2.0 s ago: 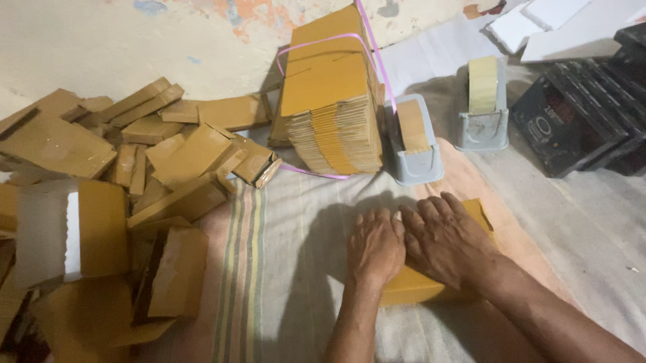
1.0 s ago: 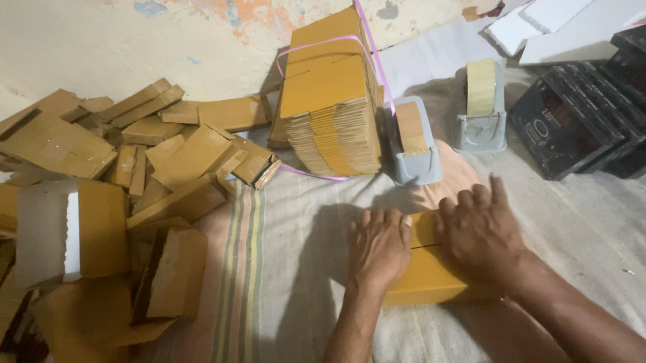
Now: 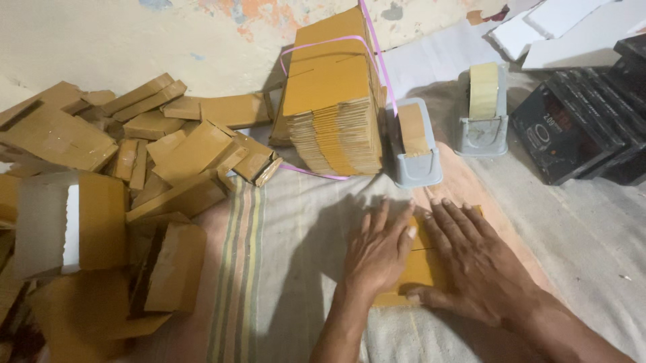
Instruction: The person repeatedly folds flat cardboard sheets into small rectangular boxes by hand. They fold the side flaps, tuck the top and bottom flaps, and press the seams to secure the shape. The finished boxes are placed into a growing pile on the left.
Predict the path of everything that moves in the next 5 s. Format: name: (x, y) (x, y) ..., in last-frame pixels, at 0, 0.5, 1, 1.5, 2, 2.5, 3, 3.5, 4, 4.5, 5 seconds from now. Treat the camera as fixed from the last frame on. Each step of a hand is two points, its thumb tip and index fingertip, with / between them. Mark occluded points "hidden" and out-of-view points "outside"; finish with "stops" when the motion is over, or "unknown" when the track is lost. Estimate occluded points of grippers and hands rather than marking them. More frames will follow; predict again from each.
small yellow-brown cardboard box: (430, 254) (430, 251) (426, 252) (427, 253) (426, 252) (424, 251) (428, 251) (431, 275) (430, 277) (439, 264) (435, 259)
left hand: (410, 231)/(408, 205) (432, 304)/(412, 233) (353, 266)/(363, 221) (338, 240)/(367, 215) (400, 299)/(371, 240) (424, 303)/(402, 246) (479, 304)/(429, 221) (460, 291)/(446, 259) unknown
right hand: (407, 293)/(430, 208) (421, 294)/(425, 221) (441, 275)/(422, 224) (420, 295)/(419, 223) (419, 298)/(421, 224) (429, 301)/(475, 239) (533, 255)/(471, 229) (443, 220)/(424, 247) (364, 263)/(348, 276) (493, 211)/(477, 226) (472, 260)/(454, 227)

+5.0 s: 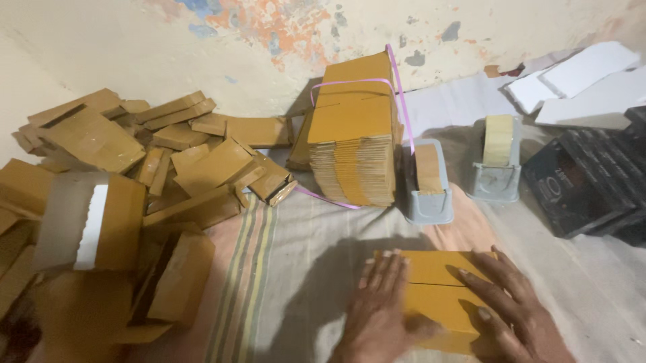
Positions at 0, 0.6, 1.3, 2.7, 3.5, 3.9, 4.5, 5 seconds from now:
left hand: (440, 326)/(401, 257) (471, 270)/(456, 238) (474, 268)/(457, 237) (418, 273)/(397, 254) (414, 266)/(401, 258) (412, 266)/(402, 252) (414, 265)/(402, 258) (415, 267)/(401, 259)
right hand: (479, 305)/(463, 269) (497, 308)/(484, 276) (498, 310)/(489, 282) (445, 282)/(438, 245) (438, 279)/(444, 256) (450, 274)/(443, 252) (441, 280)/(445, 254) (440, 281)/(448, 252)

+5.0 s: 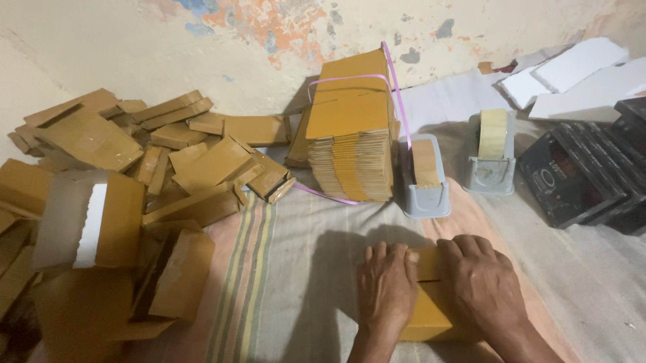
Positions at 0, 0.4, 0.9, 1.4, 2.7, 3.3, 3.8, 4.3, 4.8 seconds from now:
left hand: (414, 260)/(400, 253) (420, 268)/(412, 250) (417, 266)/(410, 248) (426, 286)/(413, 246) (391, 285)/(377, 251) (355, 235)/(372, 244) (358, 260)/(356, 257) (349, 264)/(356, 258) (382, 279)/(364, 253)
right hand: (439, 273)/(446, 244) (440, 274)/(433, 243) (432, 273)/(435, 243) (441, 286)/(445, 242) (487, 291)/(482, 249) (506, 294)/(509, 286) (471, 263)/(491, 230) (433, 307)/(419, 240) (474, 238)/(470, 213)

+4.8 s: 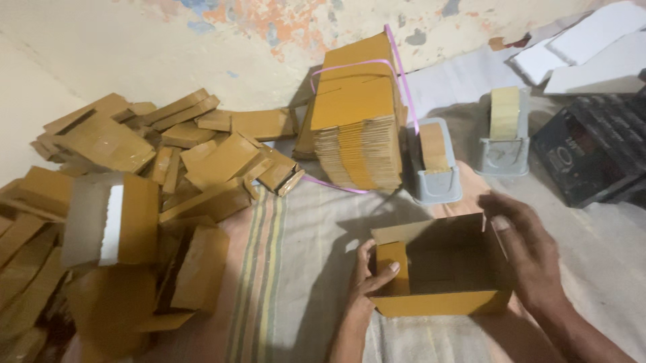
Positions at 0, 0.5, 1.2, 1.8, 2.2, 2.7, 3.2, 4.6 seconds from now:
small yellow-brown cardboard box: (440, 268) (440, 275) (441, 283) stops
left hand: (395, 266)/(376, 241) (396, 269)/(377, 239) (365, 289)/(395, 260) (347, 273)/(391, 260) (361, 263)/(390, 257) (379, 257)/(382, 249) (397, 253)/(392, 243) (438, 270)/(422, 245)
right hand: (487, 221)/(481, 196) (461, 251)/(456, 236) (496, 283)/(462, 258) (492, 294)/(458, 280) (492, 267)/(486, 248) (474, 278)/(474, 252) (468, 296)/(456, 251) (454, 273)/(454, 241)

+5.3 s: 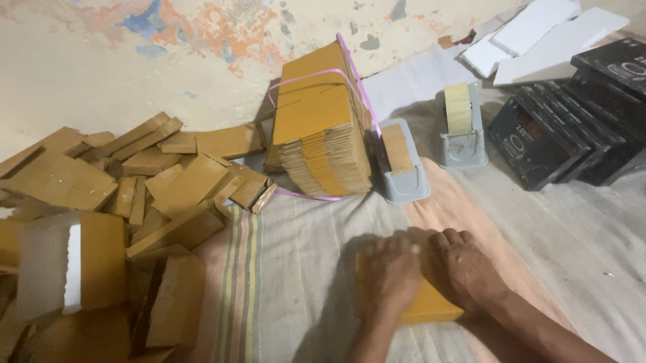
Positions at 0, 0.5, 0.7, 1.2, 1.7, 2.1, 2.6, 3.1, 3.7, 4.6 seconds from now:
left hand: (410, 249)/(403, 250) (385, 247)/(382, 251) (381, 246)/(378, 245) (379, 247)/(373, 249) (376, 249)/(372, 253) (393, 250)/(388, 249) (417, 326)/(396, 260) (411, 326)/(382, 264) (410, 293)/(389, 263) (390, 260)/(351, 246)
right hand: (433, 265)/(432, 240) (429, 261)/(436, 243) (401, 267)/(404, 253) (415, 262)/(420, 243) (420, 259)/(423, 241) (408, 260)/(412, 244) (408, 326)/(409, 254) (437, 321)/(428, 260) (420, 311)/(421, 265) (428, 286)/(430, 249)

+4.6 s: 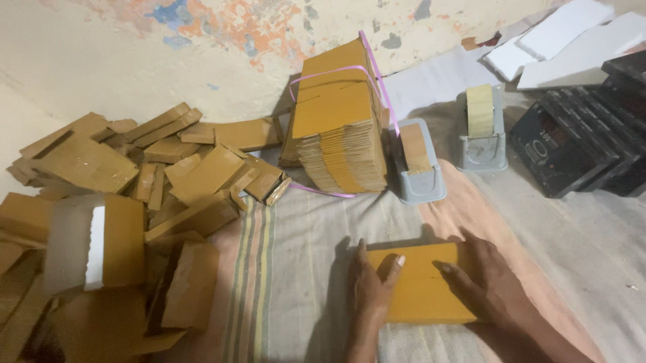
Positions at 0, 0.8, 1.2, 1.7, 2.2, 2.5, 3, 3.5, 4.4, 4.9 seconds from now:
small yellow-brown cardboard box: (422, 282) (430, 303) (318, 276) hidden hidden hidden hidden hidden hidden hidden
flat yellow-brown cardboard sheet: (333, 88) (333, 88) (333, 88) (333, 88) (335, 98) (334, 117) (425, 262) (449, 270) (427, 267) (423, 274)
left hand: (401, 260)/(362, 243) (359, 281)/(364, 264) (346, 275)/(359, 260) (299, 187)/(291, 181) (300, 126)/(300, 137) (297, 152)/(300, 159) (353, 270)/(365, 264) (358, 268)/(337, 260) (337, 268)/(335, 264) (384, 283)/(378, 261)
right hand: (440, 287)/(444, 250) (470, 300)/(478, 262) (403, 264)/(403, 242) (301, 220)/(297, 196) (369, 144)/(368, 123) (370, 163)/(373, 141) (519, 240)/(516, 232) (510, 297)/(521, 280) (529, 246)/(509, 247) (518, 248)/(511, 238)

